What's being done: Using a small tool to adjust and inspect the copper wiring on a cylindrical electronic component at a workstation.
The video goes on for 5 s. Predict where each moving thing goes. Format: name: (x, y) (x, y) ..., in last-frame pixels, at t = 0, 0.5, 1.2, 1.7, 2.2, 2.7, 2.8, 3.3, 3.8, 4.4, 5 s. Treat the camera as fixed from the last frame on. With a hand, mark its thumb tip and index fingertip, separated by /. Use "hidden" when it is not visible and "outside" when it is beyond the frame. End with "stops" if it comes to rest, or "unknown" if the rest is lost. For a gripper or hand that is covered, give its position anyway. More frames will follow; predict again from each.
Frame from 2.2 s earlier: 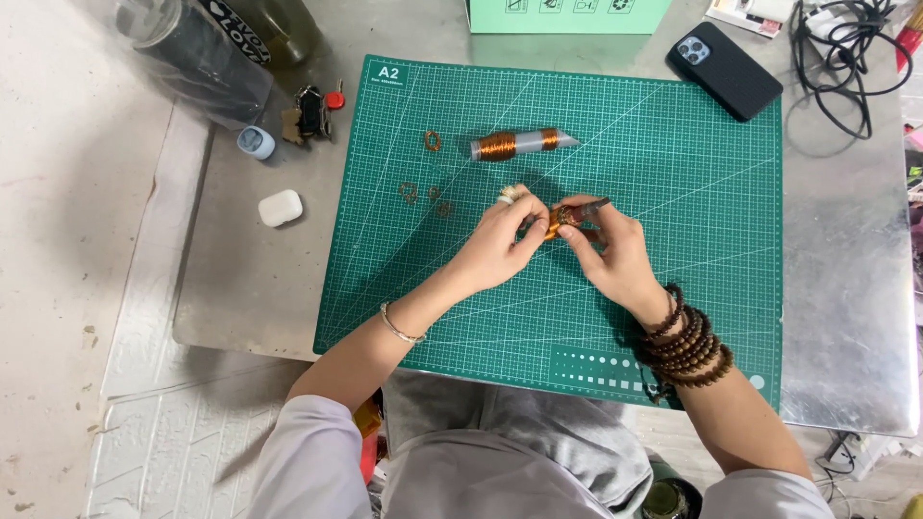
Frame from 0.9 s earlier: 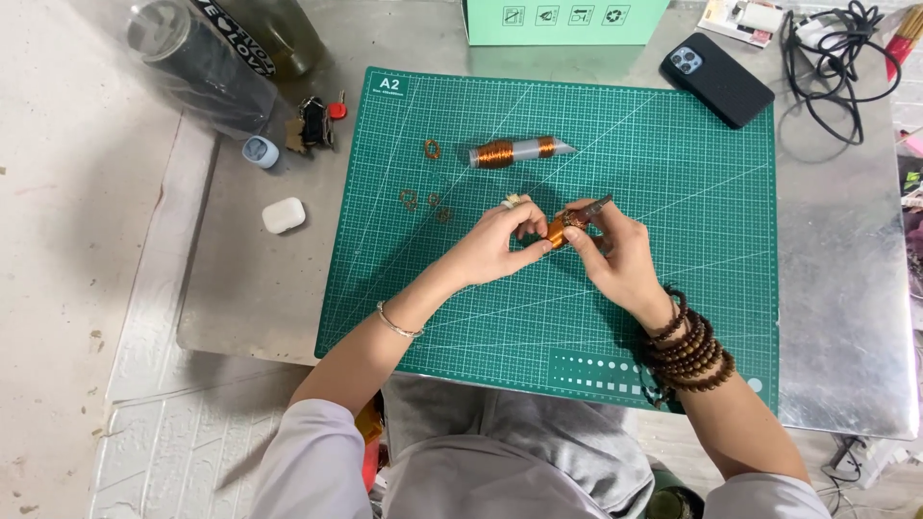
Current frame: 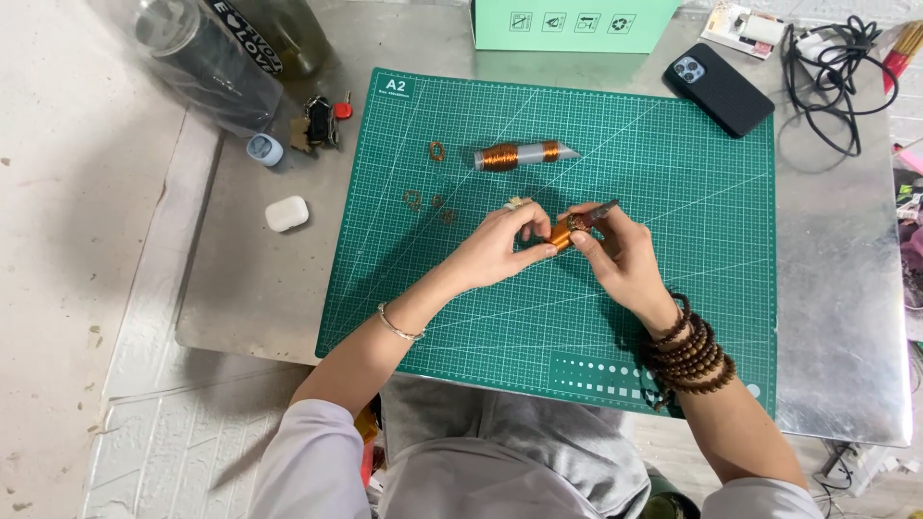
left hand: (549, 252)/(547, 242) (545, 231)/(552, 223) (544, 230)/(547, 224) (543, 230)/(548, 227) (546, 234)/(551, 231) (547, 236)/(554, 231) (546, 237)/(554, 233) (544, 236)/(554, 232) (546, 240)/(555, 237) (541, 242)/(545, 244) (542, 249)/(540, 252)
right hand: (574, 233)/(569, 209) (575, 227)/(570, 204) (568, 234)/(563, 210) (571, 234)/(560, 207) (576, 225)/(564, 197) (585, 214)/(571, 199) (586, 210)/(572, 203) (594, 202)/(579, 216) (596, 203)/(586, 225) (592, 211)/(583, 235) (582, 213)/(575, 234)

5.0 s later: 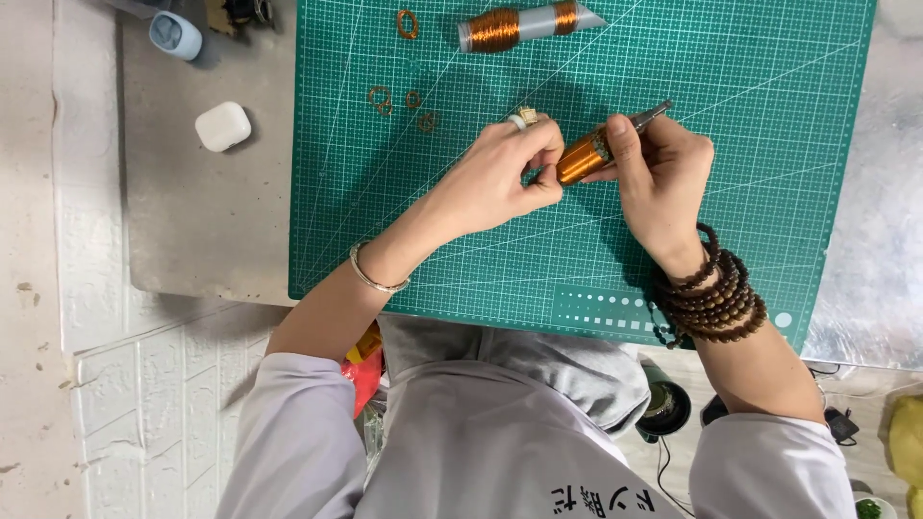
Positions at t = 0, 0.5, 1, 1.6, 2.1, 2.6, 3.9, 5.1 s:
copper-wound rotor with metal shaft: (588, 154) (605, 147) (609, 144) (606, 146) (607, 136) (585, 137) (570, 130) (566, 135)
left hand: (553, 168)/(551, 174) (555, 159)/(560, 160) (566, 174)/(571, 159) (570, 175)/(580, 147) (571, 166)/(564, 145) (551, 156)/(540, 149) (542, 141)/(539, 143) (544, 153)/(539, 152)
right hand: (612, 116)/(599, 144) (640, 101)/(615, 133) (641, 103)/(618, 129) (647, 106)/(619, 124) (641, 126)/(614, 112) (610, 145)/(606, 114) (576, 156)/(586, 111) (580, 132)/(581, 118)

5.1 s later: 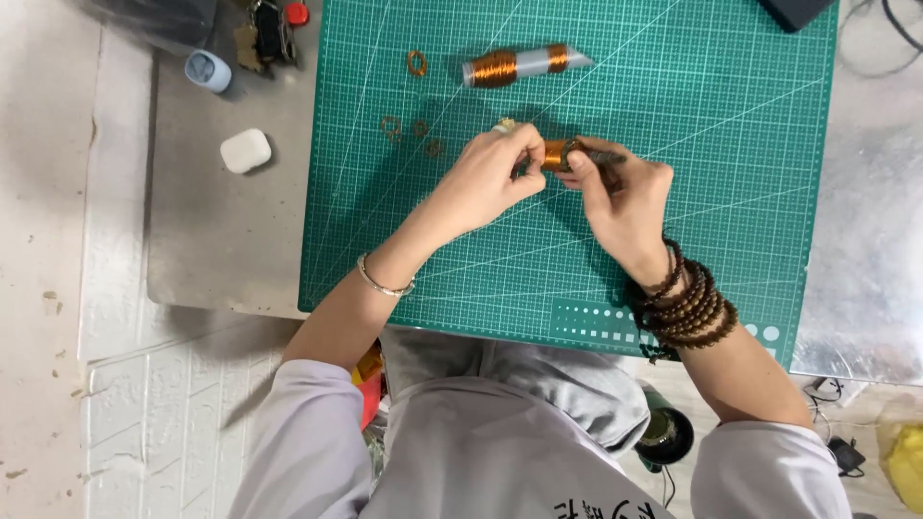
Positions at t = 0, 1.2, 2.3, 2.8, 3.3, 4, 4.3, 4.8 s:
copper-wound rotor with metal shaft: (560, 156) (582, 164) (593, 179) (587, 182) (576, 195) (589, 184) (588, 186) (583, 196)
left hand: (540, 172)/(535, 171) (550, 184)/(554, 149) (556, 196)/(563, 179) (555, 197)/(562, 185) (550, 204)/(550, 204) (562, 199)/(568, 189) (559, 197)/(561, 193) (554, 211)/(556, 212)
right hand: (572, 152)/(572, 140) (610, 132)/(601, 184) (626, 156)/(596, 169) (610, 147)/(599, 192) (590, 152)/(591, 204) (608, 137)/(599, 199) (608, 142)/(601, 197) (594, 152)/(595, 208)

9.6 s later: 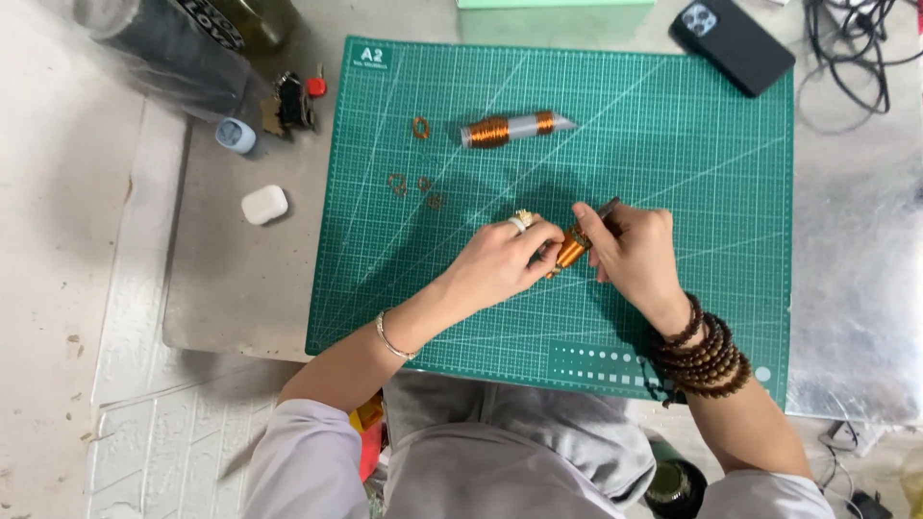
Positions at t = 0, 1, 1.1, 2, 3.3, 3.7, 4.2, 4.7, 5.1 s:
copper-wound rotor with metal shaft: (574, 247) (576, 239) (575, 241) (576, 238) (570, 232) (574, 229) (576, 225) (582, 229) (579, 241)
right hand: (580, 207)/(594, 253) (583, 199)/(590, 247) (582, 199)/(590, 247) (581, 198)/(588, 242) (586, 190)/(584, 236) (593, 188)/(583, 227) (604, 187)/(581, 215) (618, 195)/(587, 208) (608, 197)/(582, 219)

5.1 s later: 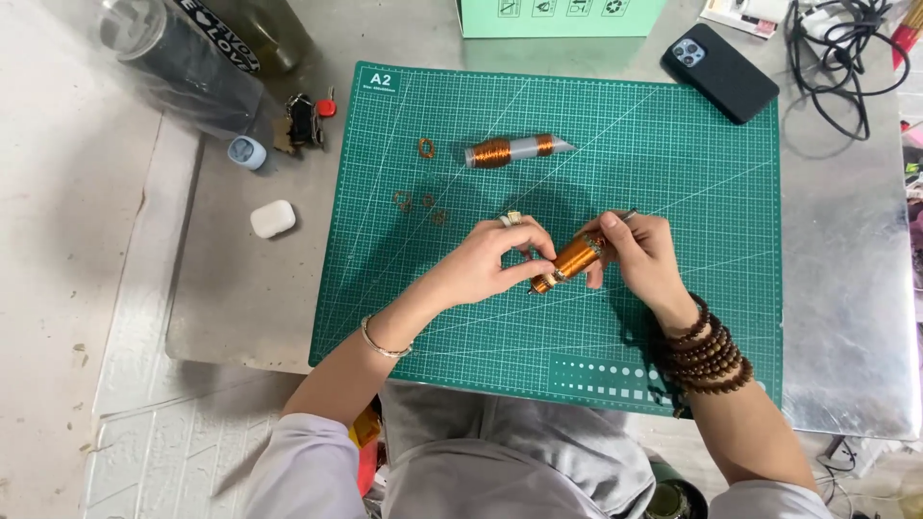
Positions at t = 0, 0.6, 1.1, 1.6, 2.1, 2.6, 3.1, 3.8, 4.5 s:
right hand: (605, 214)/(580, 235) (599, 215)/(575, 241) (598, 212)/(575, 237) (613, 216)/(586, 237) (598, 220)/(584, 241) (586, 217)/(581, 249) (584, 216)/(585, 251) (575, 222)/(580, 257) (584, 214)/(582, 250)

